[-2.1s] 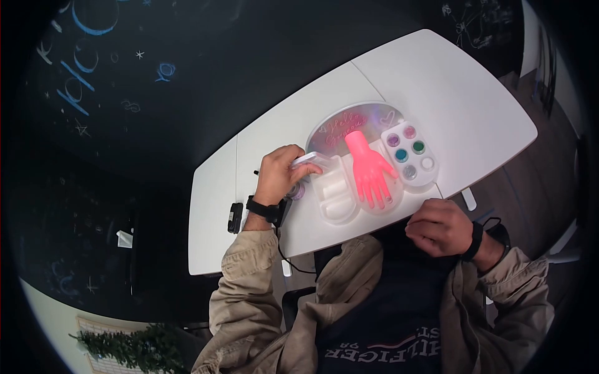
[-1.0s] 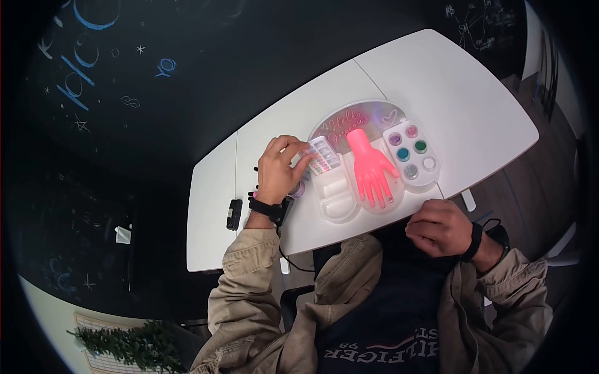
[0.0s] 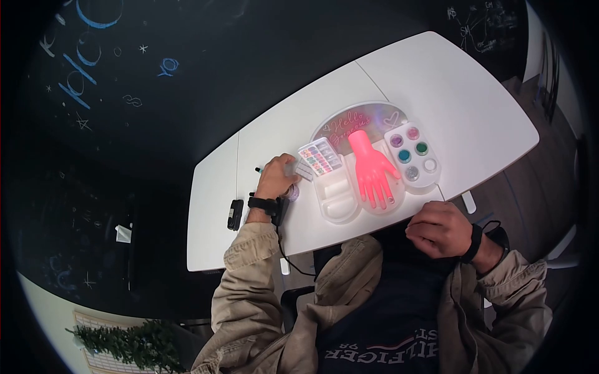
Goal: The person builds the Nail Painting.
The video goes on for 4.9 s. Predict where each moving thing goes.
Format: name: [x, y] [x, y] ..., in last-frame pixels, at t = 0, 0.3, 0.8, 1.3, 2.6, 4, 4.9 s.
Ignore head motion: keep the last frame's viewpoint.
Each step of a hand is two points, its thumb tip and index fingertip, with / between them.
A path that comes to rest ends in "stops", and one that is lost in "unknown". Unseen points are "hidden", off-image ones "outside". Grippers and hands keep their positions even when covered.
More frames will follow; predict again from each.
clear pack of nail tips: [301, 170] [305, 168] [282, 156] [315, 159] [320, 162] stops
round clear container of gems: [294, 193] [294, 193] [294, 193] hidden hidden [279, 199] [331, 186]
left hand: [300, 178]/[293, 161] [310, 177]/[301, 161] [272, 159]/[269, 150] [308, 163]/[300, 155] [315, 196]/[314, 188] [291, 198]/[275, 187] [339, 194]/[334, 176]
right hand: [413, 238]/[412, 234] [413, 237]/[412, 235] [413, 237]/[412, 235] [412, 238]/[412, 235] [411, 229]/[406, 211] [408, 235]/[401, 219] [408, 237]/[400, 220]

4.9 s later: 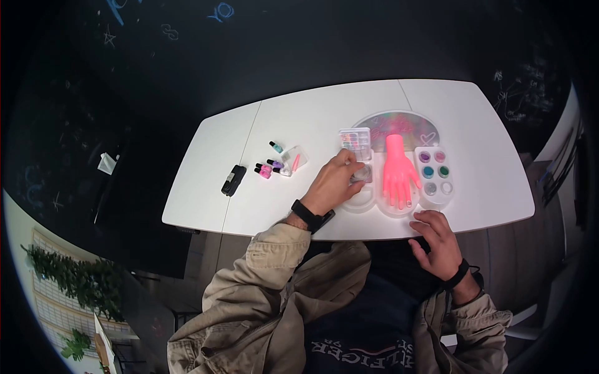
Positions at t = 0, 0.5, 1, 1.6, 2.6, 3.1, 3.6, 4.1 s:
left hand: [362, 185]/[363, 168] [358, 192]/[368, 179] [356, 199]/[367, 181] [317, 158]/[318, 149] [284, 153]/[283, 147] [336, 165]/[339, 161] [344, 169]/[340, 165] [320, 152]/[314, 150]

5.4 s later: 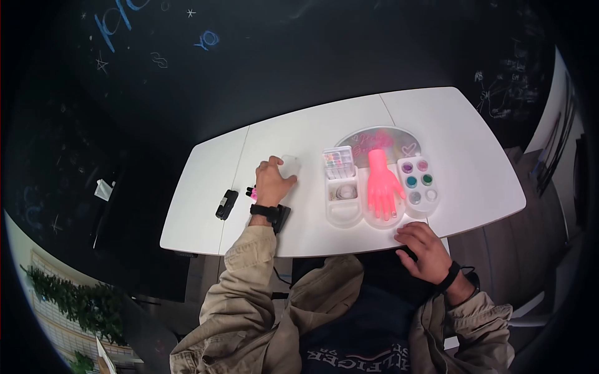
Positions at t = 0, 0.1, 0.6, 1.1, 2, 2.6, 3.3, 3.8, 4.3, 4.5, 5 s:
clear plastic lid: [288, 167] [291, 164] [377, 227] [400, 240] [341, 192] stops
pink tweezers: [288, 182] [288, 182] [288, 182] [288, 182] [288, 182] [288, 182] [294, 183] [297, 184] [318, 170] [326, 173] [330, 175]
left hand: [295, 179]/[280, 164] [298, 178]/[283, 160] [384, 244]/[374, 209] [383, 260]/[401, 221] [334, 205]/[334, 183] [338, 203]/[339, 185] [309, 182]/[309, 176] [294, 185]/[297, 180] [319, 171]/[318, 164] [323, 174]/[322, 169] [322, 178]/[325, 170]
right hand: [400, 253]/[398, 239] [400, 253]/[398, 240] [395, 265]/[396, 239] [402, 257]/[405, 248] [402, 252]/[409, 238] stops

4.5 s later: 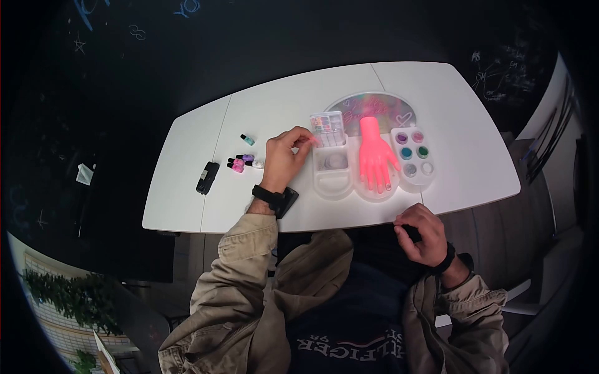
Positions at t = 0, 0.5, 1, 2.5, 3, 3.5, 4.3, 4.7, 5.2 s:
pair of pink nail polish bottles: [236, 165] [236, 165] [236, 165] [236, 173] [232, 167] [232, 163] [331, 176] [330, 180] [325, 176]
left hand: [310, 142]/[309, 136] [308, 146]/[312, 137] [236, 155]/[222, 144] [241, 167]/[238, 164] [239, 169]/[233, 159] [237, 167]/[234, 159] [328, 181]/[333, 171] [329, 182]/[332, 175] [300, 160]/[301, 142]

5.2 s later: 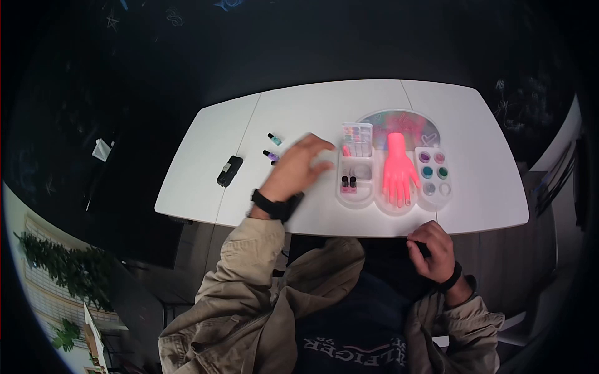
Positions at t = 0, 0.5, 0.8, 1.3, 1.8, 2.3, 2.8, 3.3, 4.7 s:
teal nail polish bottle: [274, 139] [274, 139] [273, 150] [272, 152] [279, 148] [283, 151] [285, 151] [291, 146] hidden
left hand: [329, 165]/[331, 149] [264, 149]/[280, 136] [266, 155]/[280, 144] [269, 159]/[275, 147] [269, 152]/[286, 146] [278, 155]/[287, 148] [280, 152]/[295, 143] [291, 150]/[298, 144] [363, 193]/[372, 184]

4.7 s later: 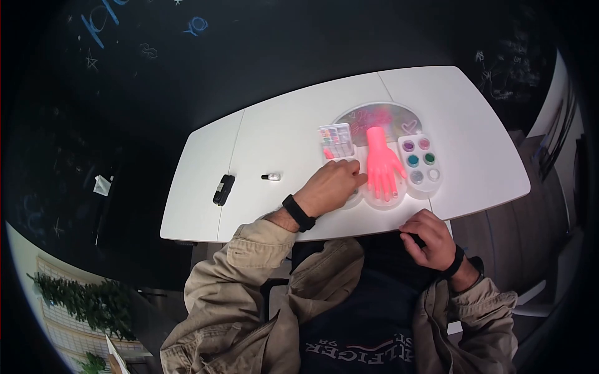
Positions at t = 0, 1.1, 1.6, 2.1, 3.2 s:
silver-white nail polish bottle: [271, 177] [276, 177] [339, 194] hidden [340, 192]
left hand: [350, 192]/[357, 182] [271, 182]/[270, 174] [331, 195]/[337, 190] [338, 203]/[344, 196] [360, 276]/[359, 273]
right hand: [405, 237]/[403, 229] [402, 238]/[400, 231] [404, 239]/[402, 231] [403, 238]/[402, 231] [395, 245]/[394, 241]

